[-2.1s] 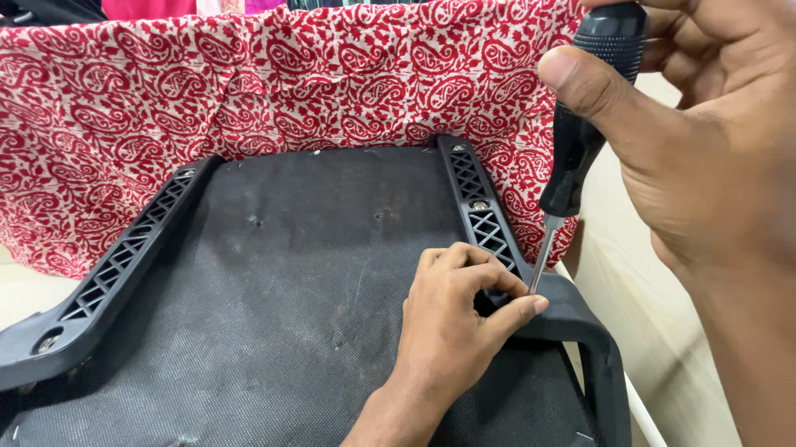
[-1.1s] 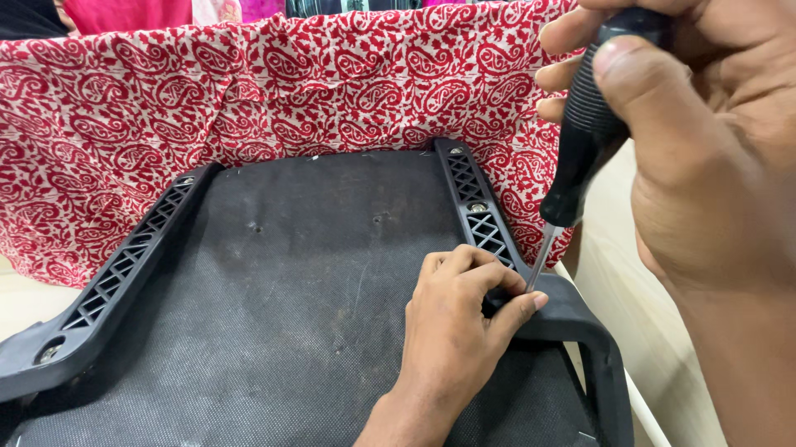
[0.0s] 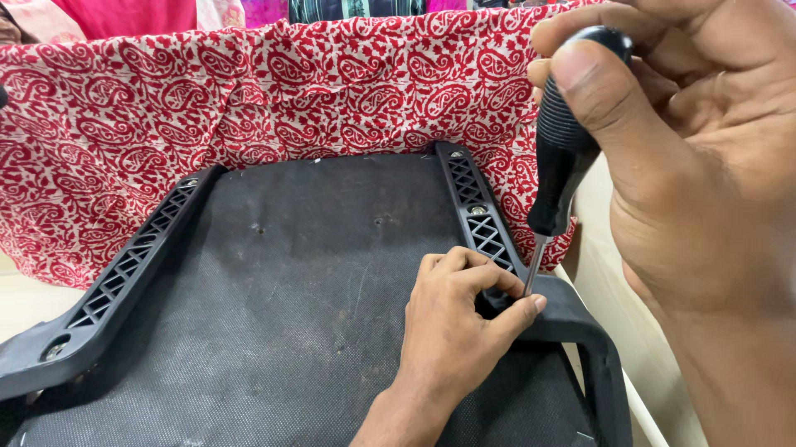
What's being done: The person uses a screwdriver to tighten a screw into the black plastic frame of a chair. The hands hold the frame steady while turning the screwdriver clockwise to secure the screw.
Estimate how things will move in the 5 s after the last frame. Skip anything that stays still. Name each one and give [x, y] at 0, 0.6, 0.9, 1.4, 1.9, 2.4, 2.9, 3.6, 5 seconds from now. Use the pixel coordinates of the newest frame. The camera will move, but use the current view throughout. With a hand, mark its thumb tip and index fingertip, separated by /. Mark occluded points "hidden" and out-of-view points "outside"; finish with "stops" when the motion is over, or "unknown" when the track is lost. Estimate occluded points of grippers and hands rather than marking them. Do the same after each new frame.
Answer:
black-handled screwdriver: [560, 161] [552, 164] [561, 164] [564, 160] [559, 166] [559, 160] [536, 166] [545, 173] [572, 172]
right hand: [566, 61]/[572, 39] [544, 54]/[556, 36] [539, 76]/[562, 39] [546, 95]/[603, 46] [552, 84]/[584, 50] [549, 91]/[580, 51] [506, 76]/[542, 62] [564, 74]/[526, 63] [580, 79]/[586, 40]

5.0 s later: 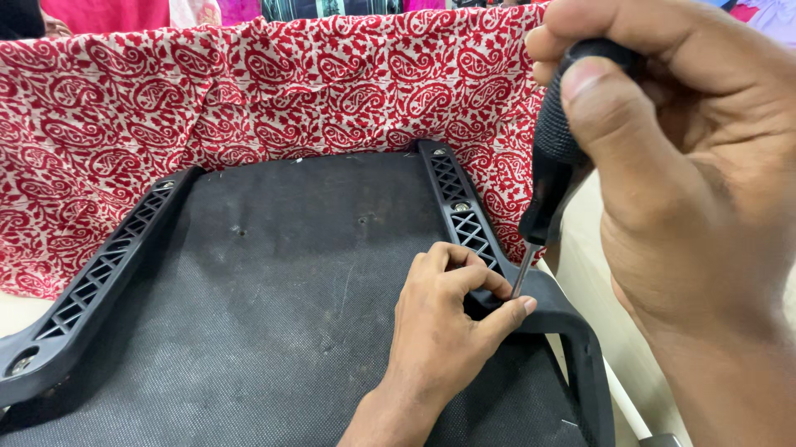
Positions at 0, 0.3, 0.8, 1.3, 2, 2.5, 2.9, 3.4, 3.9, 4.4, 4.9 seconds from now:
black-handled screwdriver: [555, 169] [535, 175] [555, 178] [547, 183] [549, 166] [528, 178] [541, 166] [545, 176] [536, 187] [539, 177] [514, 166]
left hand: [528, 308]/[503, 295] [527, 306]/[502, 293] [525, 299]/[500, 293] [525, 291]/[501, 289] [524, 288]/[496, 285] [522, 289]/[498, 282] [528, 296]/[497, 290] [525, 298]/[497, 292] [524, 299]/[497, 289] [521, 307]/[500, 295] [519, 304]/[498, 290]
right hand: [561, 77]/[565, 39] [515, 93]/[542, 34] [534, 98]/[562, 47] [516, 104]/[540, 73] [587, 84]/[549, 76] [502, 100]/[531, 71] [573, 61]/[533, 54] [504, 89]/[536, 53] [491, 99]/[514, 59] [510, 73]/[517, 41] [518, 92]/[500, 43]

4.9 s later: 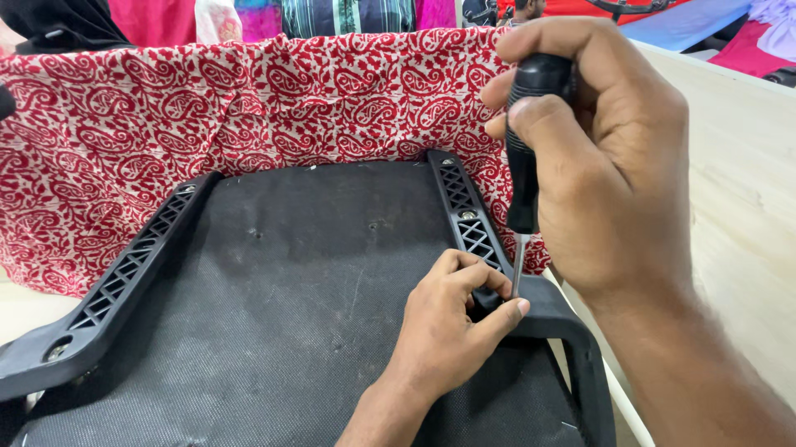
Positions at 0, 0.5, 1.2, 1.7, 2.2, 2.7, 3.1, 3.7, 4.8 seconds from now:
black-handled screwdriver: [522, 174] [584, 164] [524, 179] [548, 165] [557, 155] [543, 166] [533, 175] [571, 168] [555, 174]
right hand: [527, 105]/[511, 59] [633, 74]/[625, 128] [513, 73]/[512, 121] [550, 63]/[564, 76] [544, 67]/[567, 73] [568, 73]/[553, 35] [524, 100]/[570, 81] [583, 85]/[563, 82] [580, 97]/[597, 87]

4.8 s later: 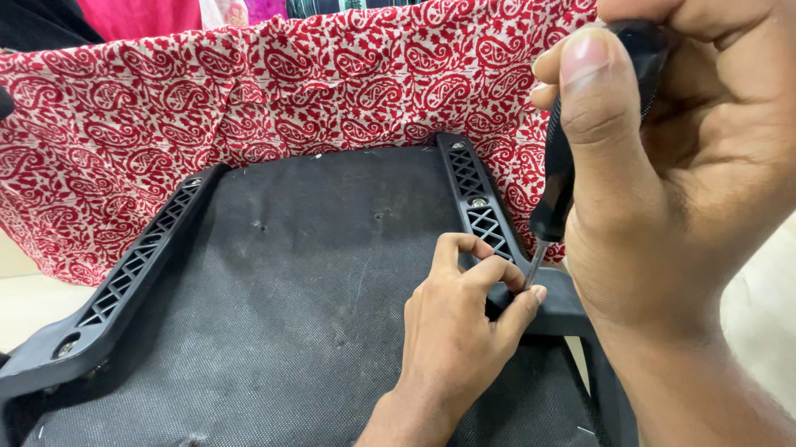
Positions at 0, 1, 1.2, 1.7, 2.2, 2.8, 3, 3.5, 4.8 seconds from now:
black-handled screwdriver: [560, 161] [563, 160] [569, 163] [526, 174] [572, 146] [554, 177] [547, 200] [567, 178] [544, 158]
right hand: [587, 71]/[607, 58] [574, 72]/[591, 58] [562, 72]/[584, 57] [536, 81]/[556, 65] [579, 70]/[592, 55] [589, 76]/[603, 65] [563, 93]/[593, 70] [554, 91]/[601, 66] [523, 59]/[554, 46]

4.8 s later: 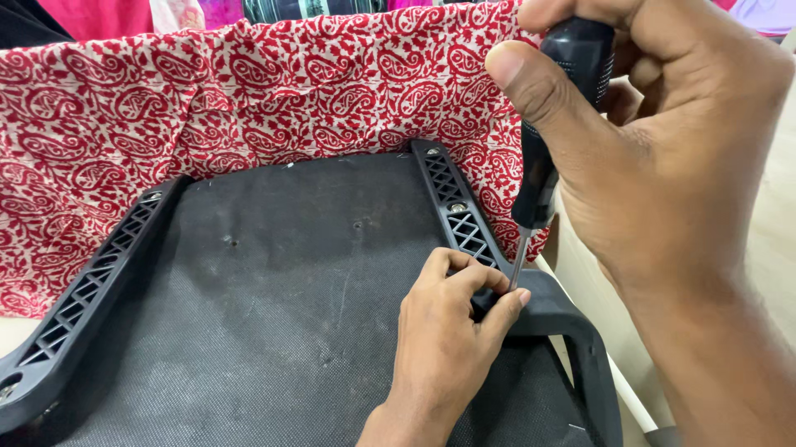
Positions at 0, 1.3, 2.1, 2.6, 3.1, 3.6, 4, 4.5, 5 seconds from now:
black-handled screwdriver: [539, 159] [537, 156] [579, 153] [568, 156] [582, 156] [567, 162] [584, 160] [562, 168] [566, 161]
right hand: [516, 60]/[546, 48] [531, 49]/[552, 27] [612, 46]/[593, 19] [592, 55]/[589, 13] [574, 55]/[608, 20] [554, 42]/[584, 32] [663, 78]/[590, 55] [550, 67]/[575, 37] [589, 38]/[579, 23]

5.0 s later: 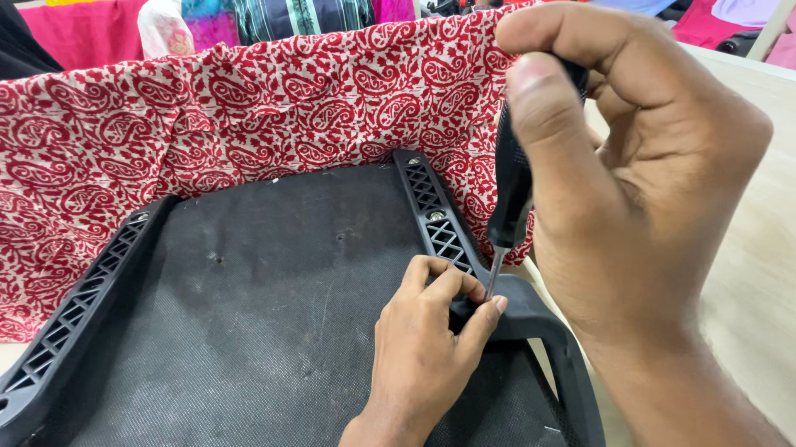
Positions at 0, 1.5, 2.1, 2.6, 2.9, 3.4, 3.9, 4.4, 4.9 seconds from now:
black-handled screwdriver: [512, 176] [492, 184] [486, 193] [503, 189] [493, 184] [500, 195] [514, 176] [501, 185] [531, 134]
right hand: [520, 59]/[514, 44] [453, 81]/[477, 61] [484, 91]/[477, 57] [472, 85]/[502, 72] [486, 90]/[499, 46] [470, 92]/[505, 50] [528, 81]/[515, 80] [513, 99]/[509, 62] [481, 133]/[497, 82]

